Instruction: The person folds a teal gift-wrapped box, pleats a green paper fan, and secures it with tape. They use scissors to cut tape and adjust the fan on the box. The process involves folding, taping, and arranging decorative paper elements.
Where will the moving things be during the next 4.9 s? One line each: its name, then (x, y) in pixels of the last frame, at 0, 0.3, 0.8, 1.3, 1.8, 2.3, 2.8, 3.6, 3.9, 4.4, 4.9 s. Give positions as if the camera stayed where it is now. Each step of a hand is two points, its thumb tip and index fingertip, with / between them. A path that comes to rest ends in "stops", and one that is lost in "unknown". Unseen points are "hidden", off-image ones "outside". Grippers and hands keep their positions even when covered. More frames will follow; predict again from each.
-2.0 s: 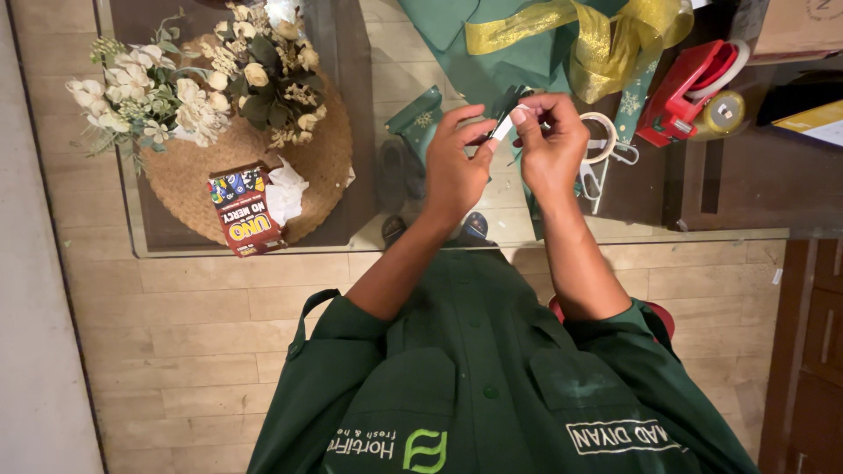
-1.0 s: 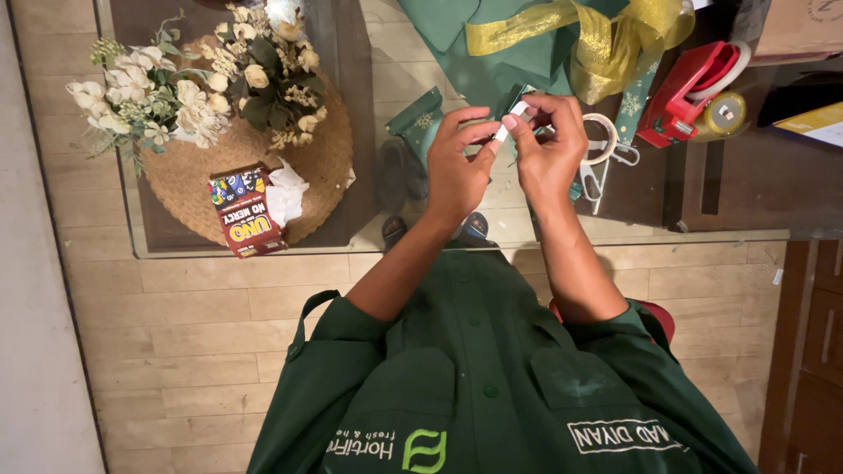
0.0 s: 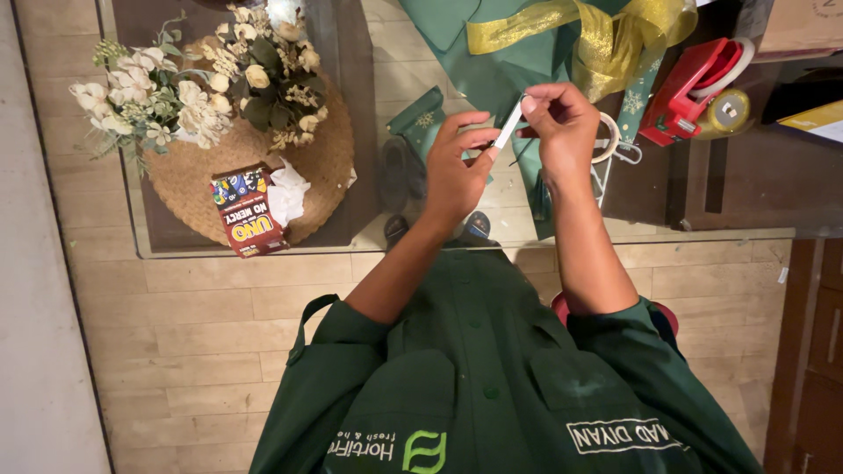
pleated green paper fan: (506, 116) (511, 113) (501, 121) (484, 136) (487, 147) (491, 152) (490, 152) (491, 149) (497, 147) (501, 139) (502, 134)
white tape backing strip: (508, 125) (505, 129) (504, 127) (486, 136) (495, 155) (499, 161) (495, 157) (495, 160) (497, 152) (500, 154) (494, 158)
left hand: (494, 151)/(499, 131) (492, 151)/(495, 133) (493, 146)/(486, 133) (474, 138)/(476, 122) (482, 143)/(479, 120) (486, 149)/(481, 127) (485, 151)/(482, 131) (486, 146)/(484, 128) (489, 140)/(485, 126) (502, 146)/(501, 121) (497, 142)/(498, 126)
right hand: (525, 101)/(529, 94) (510, 112)/(524, 94) (515, 104)/(523, 104) (487, 144)/(492, 124) (493, 140)/(498, 137) (496, 142)/(499, 142) (494, 145)/(499, 142) (497, 146)/(505, 142) (504, 135)/(513, 130) (511, 124)/(524, 118) (507, 129)/(516, 133)

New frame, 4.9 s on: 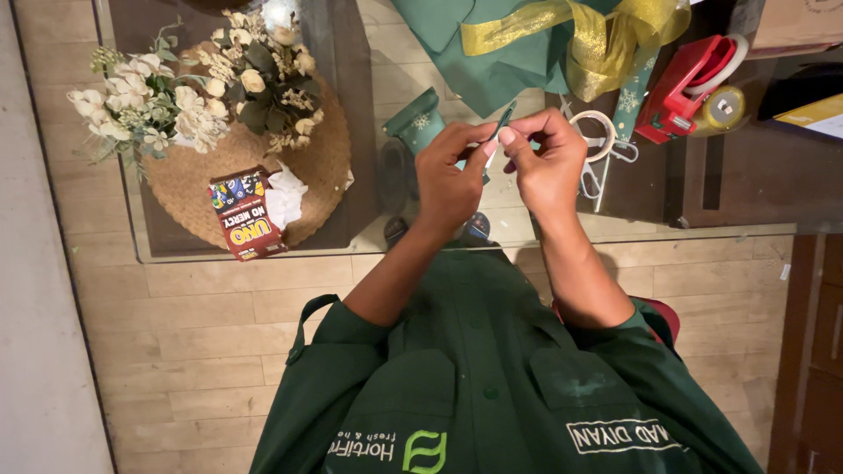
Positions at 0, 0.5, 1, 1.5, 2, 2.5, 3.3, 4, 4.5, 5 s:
pleated green paper fan: (498, 133) (495, 132) (491, 132) (488, 130) (489, 129) (494, 126) (475, 138) (449, 130) (450, 151) (464, 153)
pleated green paper fan: (570, 192) (570, 192) (570, 192) (570, 192) (570, 192) (570, 192) (570, 192) (570, 192) (532, 192) (525, 193)
white tape backing strip: (490, 157) (487, 156) (485, 154) (481, 150) (481, 148) (481, 145) (480, 141) (477, 147) (477, 147) hidden
left hand: (493, 141)/(493, 125) (489, 140)/(490, 127) (486, 140)/(485, 130) (478, 137)/(479, 124) (473, 141)/(483, 124) (475, 145)/(487, 125) (471, 123)/(475, 119) (432, 110)/(437, 111) (444, 127)/(440, 123) (462, 136)/(462, 114)
right hand: (503, 128)/(512, 132) (499, 128)/(506, 131) (496, 130)/(499, 130) (494, 133)/(497, 133) (493, 135)/(493, 137) (497, 134)/(496, 138) (492, 142)/(495, 144) (511, 163)/(512, 160) (528, 187)/(527, 173) (530, 188)/(531, 179)

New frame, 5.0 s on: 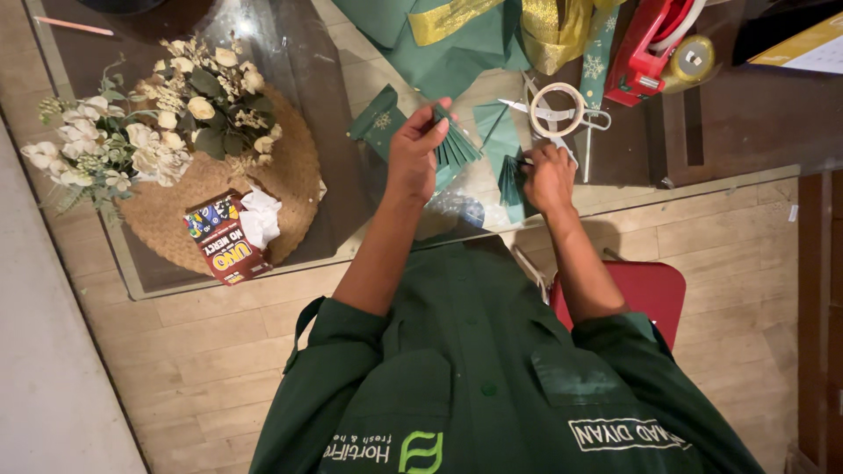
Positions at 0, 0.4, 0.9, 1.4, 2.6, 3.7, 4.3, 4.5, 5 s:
pleated green paper fan: (452, 142) (458, 151) (473, 179) (469, 175) (476, 166) stops
pleated green paper fan: (512, 176) (518, 179) (509, 156) (501, 140) (500, 126) (507, 133) stops
left hand: (447, 125)/(445, 102) (454, 134)/(455, 118) (485, 178)/(494, 163) (475, 160)/(482, 148) (466, 140)/(474, 128) (469, 140)/(472, 130) (473, 141)/(477, 131) (474, 140)/(478, 129) (471, 138)/(473, 121)
right hand: (528, 168)/(527, 159) (542, 169)/(537, 166) (532, 143)/(530, 139) (516, 129)/(528, 88) (527, 148)/(521, 143) (527, 162)/(525, 161) (529, 166)/(528, 166) (527, 167)/(526, 167) (518, 168)/(513, 169)

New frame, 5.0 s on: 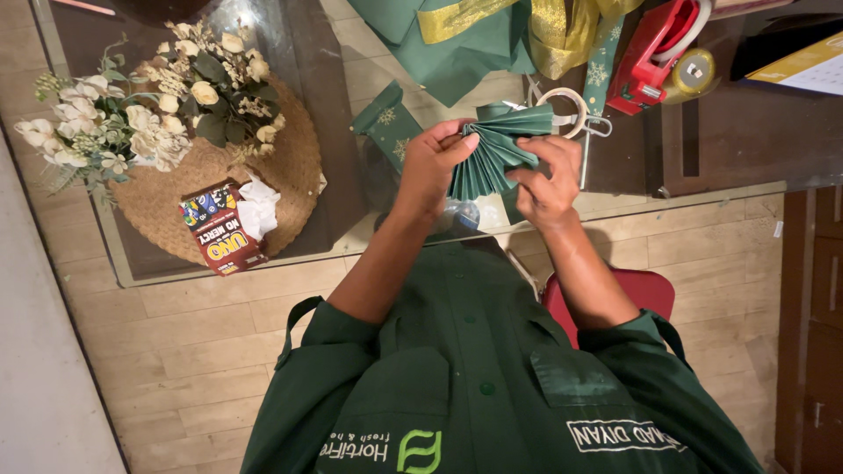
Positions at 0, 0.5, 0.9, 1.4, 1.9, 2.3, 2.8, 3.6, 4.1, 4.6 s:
pleated green paper fan: (479, 169) (472, 162) (461, 153) (468, 156) (468, 157) (462, 140) (455, 141) (454, 147) (467, 151) (474, 141)
pleated green paper fan: (516, 132) (503, 134) (487, 134) (485, 141) (482, 143) (474, 146) (468, 150) (462, 151) (476, 151) (480, 106)
left hand: (473, 139)/(476, 122) (469, 131)/(470, 117) (460, 128)/(456, 111) (468, 130)/(462, 108) (468, 127)/(463, 108) (461, 127)/(446, 113) (458, 128)/(436, 122) (452, 133)/(448, 134) (452, 120)/(451, 114) (444, 124)/(439, 112)
right hand: (519, 171)/(514, 170) (498, 177)/(491, 174) (481, 182)/(472, 174) (481, 143)/(484, 125) (487, 134)/(485, 119) (468, 154)/(469, 126) (466, 160)/(465, 128) (465, 152)/(462, 149) (490, 137)/(465, 134) (518, 112)/(503, 105)

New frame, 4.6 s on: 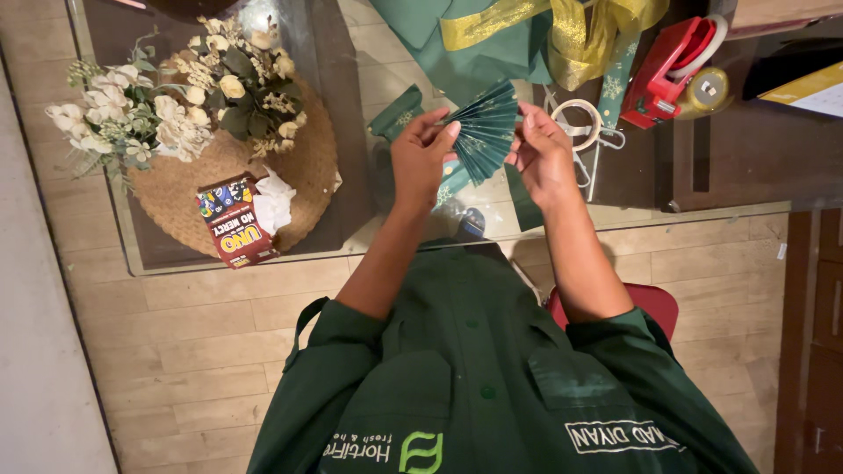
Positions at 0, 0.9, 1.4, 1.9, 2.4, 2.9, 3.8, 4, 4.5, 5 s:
pleated green paper fan: (482, 145) (451, 103) (444, 101) (453, 105) (448, 105) (456, 107) (454, 99) (457, 99) (457, 99) (448, 89)
pleated green paper fan: (490, 111) (490, 125) (488, 117) (505, 111) (512, 106) (514, 110) (508, 101) stops
left hand: (454, 127)/(449, 115) (444, 125)/(445, 125) (445, 131)/(438, 125) (463, 136)/(460, 138) (462, 136)/(461, 140) (471, 141)/(463, 135) (466, 137)/(458, 130) (469, 136)/(459, 129) (466, 135)/(459, 127) (448, 127)/(443, 112)
right hand: (527, 118)/(512, 111) (496, 141)/(500, 112) (509, 128)/(512, 111) (476, 142)/(478, 140) (490, 140)/(491, 135) (487, 141)/(484, 135) (492, 128)/(486, 141) (492, 124)/(483, 142) (485, 126)/(480, 139) (498, 130)/(504, 142)

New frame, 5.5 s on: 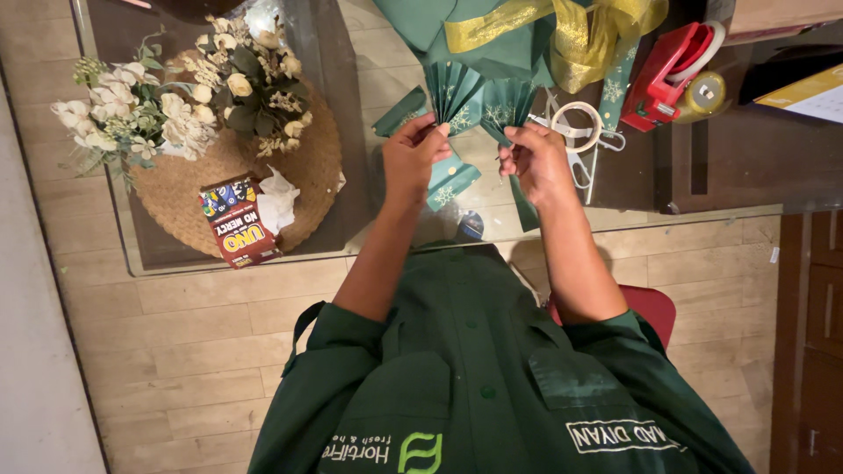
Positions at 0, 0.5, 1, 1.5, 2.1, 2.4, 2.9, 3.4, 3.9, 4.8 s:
pleated green paper fan: (453, 93) (451, 93) (445, 111) (431, 120) (432, 116) (434, 115) (436, 110) (413, 99) (435, 119) (456, 140)
pleated green paper fan: (506, 107) (511, 102) (500, 110) (499, 110) (497, 107) (498, 106) (500, 107) (537, 100) (509, 111) (536, 138)
left hand: (444, 127)/(440, 116) (443, 130)/(439, 115) (459, 129)/(435, 109) (461, 138)/(461, 135) (457, 138)/(458, 133) (456, 136)/(453, 131) (452, 133)/(447, 128) (433, 125)/(431, 114) (464, 133)/(462, 119) (465, 157)/(470, 118)
right hand: (513, 130)/(514, 137) (518, 133)/(516, 131) (488, 138)/(479, 142) (481, 129)/(474, 142) (492, 127)/(482, 141) (496, 127)/(488, 140) (505, 132)/(499, 144) (519, 124)/(508, 126) (498, 124)/(480, 128) (488, 152)/(511, 138)

